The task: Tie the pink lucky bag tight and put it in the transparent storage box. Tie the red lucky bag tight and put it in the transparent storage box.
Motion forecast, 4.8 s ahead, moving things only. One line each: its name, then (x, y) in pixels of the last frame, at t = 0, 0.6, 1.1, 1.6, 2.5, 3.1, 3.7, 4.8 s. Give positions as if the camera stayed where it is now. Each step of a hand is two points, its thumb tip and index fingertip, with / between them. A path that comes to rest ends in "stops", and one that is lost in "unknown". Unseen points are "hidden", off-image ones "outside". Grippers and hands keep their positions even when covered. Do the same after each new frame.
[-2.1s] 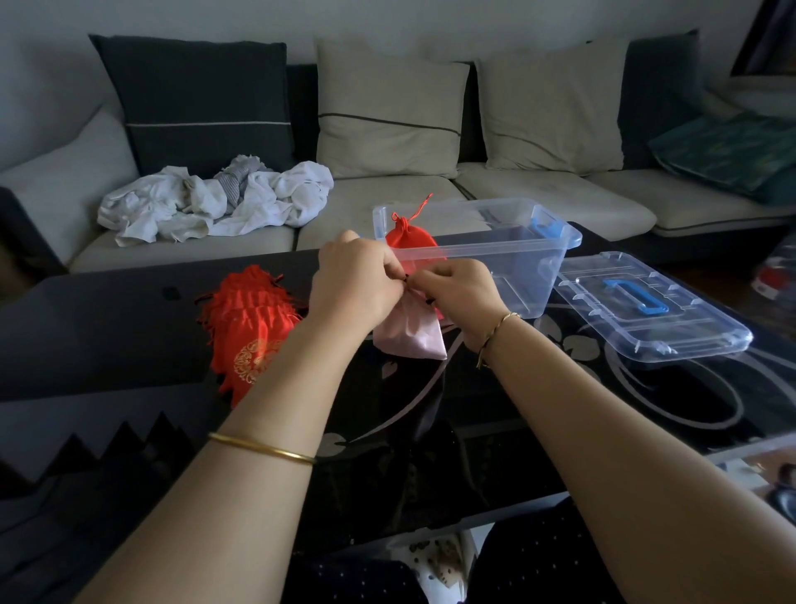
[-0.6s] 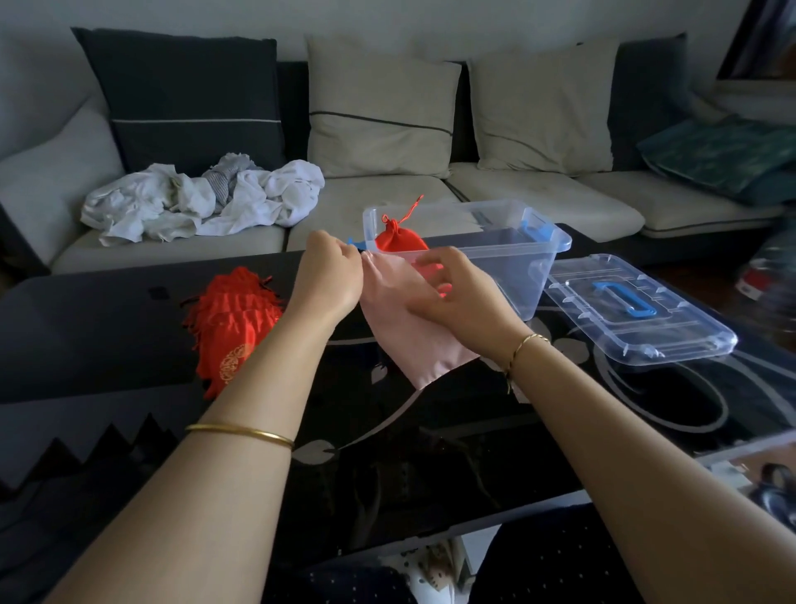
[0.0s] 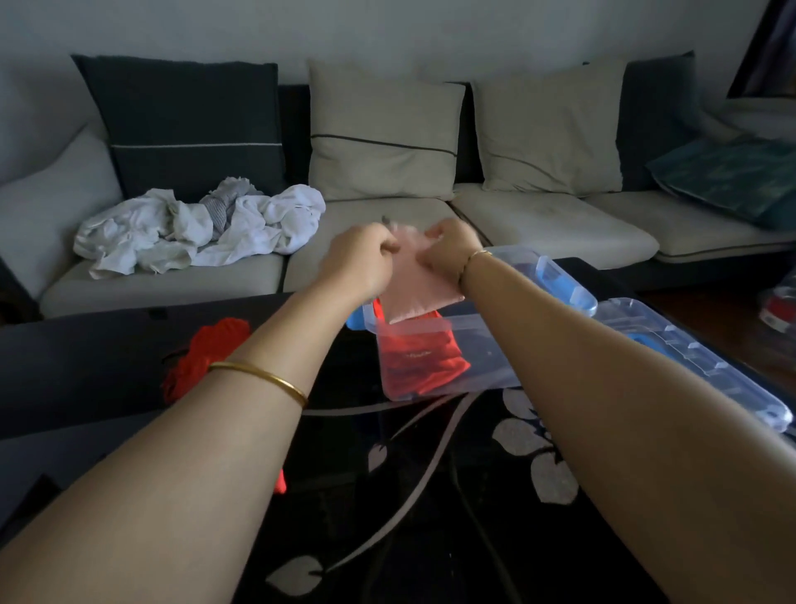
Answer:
pink satin drawstring bag: (414, 278) (412, 316) (411, 332) (403, 341) stops
red drawstring bag with gold emblem: (214, 361) (214, 361) (214, 361) (265, 394) (341, 381) (398, 380) (393, 381) (386, 410)
left hand: (382, 249)/(398, 243) (345, 268)/(372, 269) (331, 270)/(354, 273) (226, 408)/(197, 390) (296, 405)/(305, 396) (352, 395)/(361, 391) (299, 377)/(312, 394) (393, 355)/(401, 363)
right hand: (425, 248)/(427, 237) (390, 318)/(384, 292) (399, 316)/(397, 319) (305, 383)/(285, 378) (369, 392)/(351, 403) (426, 390)/(427, 383) (454, 376)/(455, 394) (410, 304)/(410, 356)

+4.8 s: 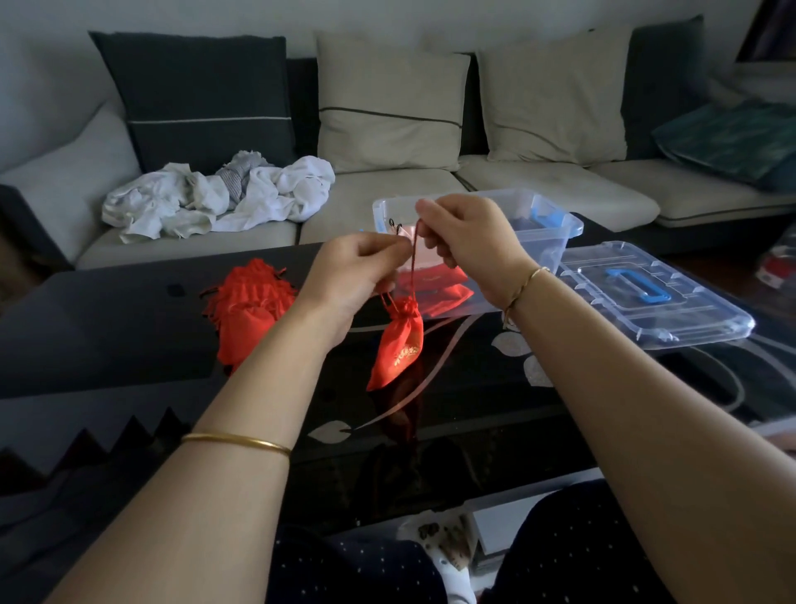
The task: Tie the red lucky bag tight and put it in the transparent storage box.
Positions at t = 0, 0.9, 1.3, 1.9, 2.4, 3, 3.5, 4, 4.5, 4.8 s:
red drawstring bag with gold emblem: (398, 344) (392, 345) (402, 349) (398, 350) (409, 325) (411, 359) (409, 357) (405, 349) (414, 341) (415, 341)
left hand: (408, 243)/(415, 248) (400, 254)/(408, 248) (404, 261)/(427, 238) (383, 246)/(398, 245) (350, 248)/(354, 262) (422, 274)/(420, 286) (398, 272)/(401, 279) (394, 274)/(394, 281) (408, 276)/(410, 272) (406, 282)/(402, 280)
right hand: (422, 199)/(423, 237) (404, 273)/(423, 289) (404, 269)/(388, 276) (427, 237)/(431, 267) (439, 239)/(448, 257) (419, 214)/(415, 248) (408, 280)/(407, 274) (398, 289)/(395, 284) (412, 283)/(419, 286) (408, 286)/(415, 291)

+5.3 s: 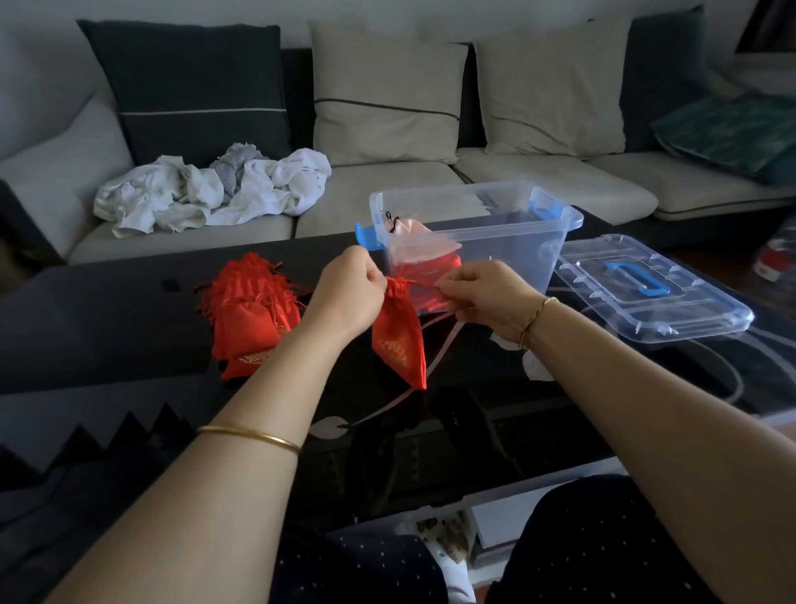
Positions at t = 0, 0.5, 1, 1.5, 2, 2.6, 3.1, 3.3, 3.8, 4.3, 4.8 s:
red drawstring bag with gold emblem: (399, 333) (417, 310) (422, 184) (416, 237) stops
small plain red drawstring bag: (245, 328) (245, 328) (245, 328) (245, 328) (260, 325) (334, 308) (399, 338) (396, 339) (404, 337) (412, 339) (408, 342)
left hand: (377, 271)/(376, 282) (366, 242)/(371, 255) (334, 226)/(343, 224) (290, 273)/(294, 263) (255, 328)/(223, 332) (308, 316)/(310, 306) (397, 303)/(399, 307) (379, 302)/(386, 299) (332, 274)/(322, 260) (318, 282)/(327, 295) (311, 270)/(313, 304)
right hand: (437, 286)/(434, 292) (428, 311)/(434, 299) (439, 173)/(439, 174) (420, 187)/(417, 201) (283, 337)/(298, 344) (347, 312)/(349, 294) (420, 324)/(413, 303) (415, 328)/(397, 312) (419, 337)/(423, 325) (458, 317)/(451, 319) (467, 287)/(474, 314)

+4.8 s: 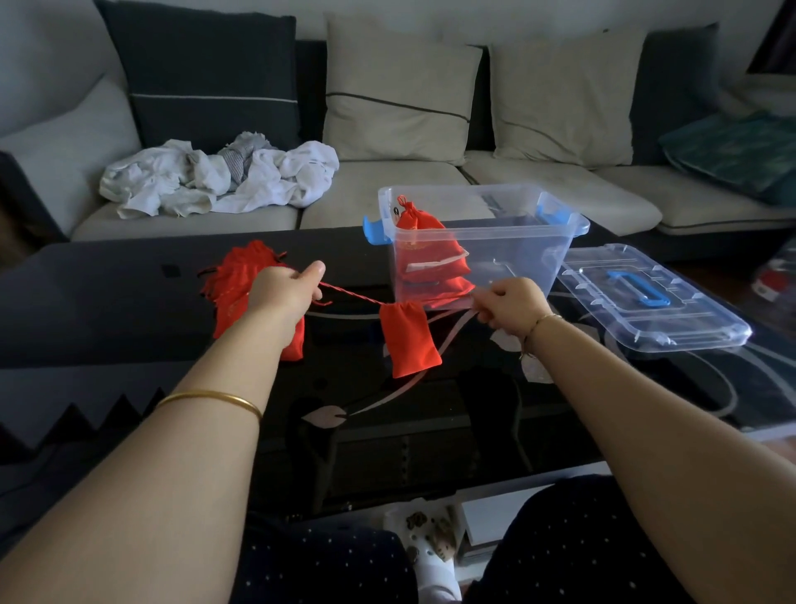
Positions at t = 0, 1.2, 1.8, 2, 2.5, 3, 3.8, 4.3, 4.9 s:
small plain red drawstring bag: (409, 338) (394, 347) (399, 343) (395, 336) (400, 355) (419, 338) (416, 331) (419, 352) (408, 346)
left hand: (318, 259)/(319, 294) (417, 268)/(415, 271) (399, 265)/(397, 261) (407, 277)/(404, 267) (408, 262)/(417, 243) (374, 260)/(370, 296) (380, 242)/(392, 269) (430, 291)/(427, 304) (400, 281)/(404, 287)
right hand: (471, 286)/(477, 313) (406, 217)/(409, 244) (411, 268)/(424, 285) (413, 284)/(409, 303) (403, 279)/(391, 286) (449, 250)/(450, 265) (464, 266)/(466, 277) (440, 250)/(418, 280) (402, 304)/(412, 294)

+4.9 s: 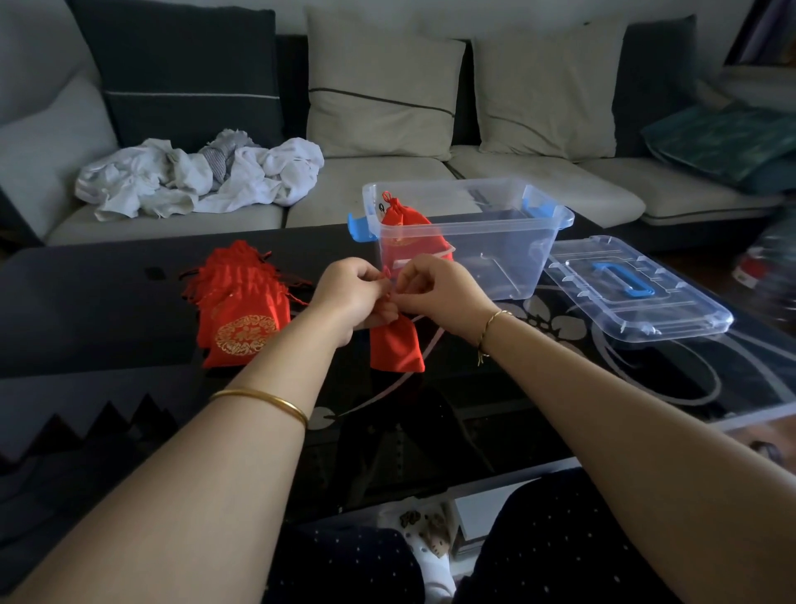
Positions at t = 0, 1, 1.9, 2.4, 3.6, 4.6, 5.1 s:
small plain red drawstring bag: (396, 344) (397, 333) (392, 307) (402, 283) (404, 218) stops
red drawstring bag with gold emblem: (244, 315) (244, 315) (244, 315) (244, 315) (252, 320) (394, 307) (388, 308)
left hand: (386, 279)/(390, 285) (397, 284)/(395, 279) (366, 260)/(369, 264) (359, 238)/(366, 237) (257, 322)/(208, 319) (353, 254)/(367, 255) (326, 254)/(333, 258)
right hand: (388, 301)/(398, 291) (398, 280)/(399, 296) (422, 283)/(410, 282) (406, 273)/(407, 275) (291, 337)/(295, 338) (441, 274)/(432, 272) (442, 275)/(436, 277)

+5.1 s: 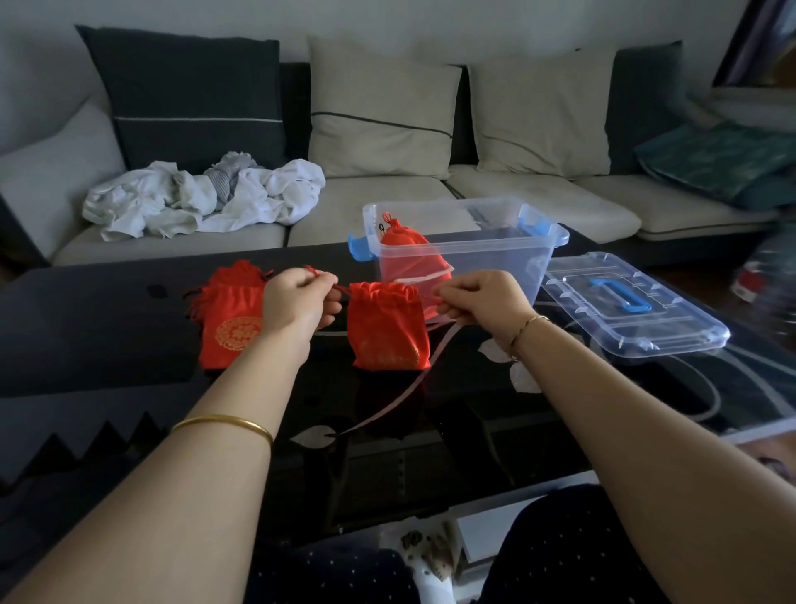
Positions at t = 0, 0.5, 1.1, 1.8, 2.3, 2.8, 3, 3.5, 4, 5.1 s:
red drawstring bag with gold emblem: (388, 326) (386, 331) (392, 310) (392, 354) (389, 352) (404, 351) (393, 357) (395, 345) (407, 325) (408, 351)
left hand: (327, 274)/(334, 277) (312, 270)/(313, 294) (296, 256)/(303, 263) (415, 254)/(418, 261) (399, 257)/(411, 251) (406, 257)/(423, 232) (398, 249)/(415, 218) (381, 248)/(392, 245) (333, 237)/(341, 261) (404, 274)/(404, 279)
right hand: (442, 292)/(436, 294) (446, 313)/(451, 323) (488, 275)/(490, 277) (428, 201)/(417, 238) (404, 259)/(417, 279) (404, 280)/(386, 281) (400, 278)/(390, 282) (428, 251)/(419, 273) (464, 251)/(456, 264) (414, 288)/(428, 281)

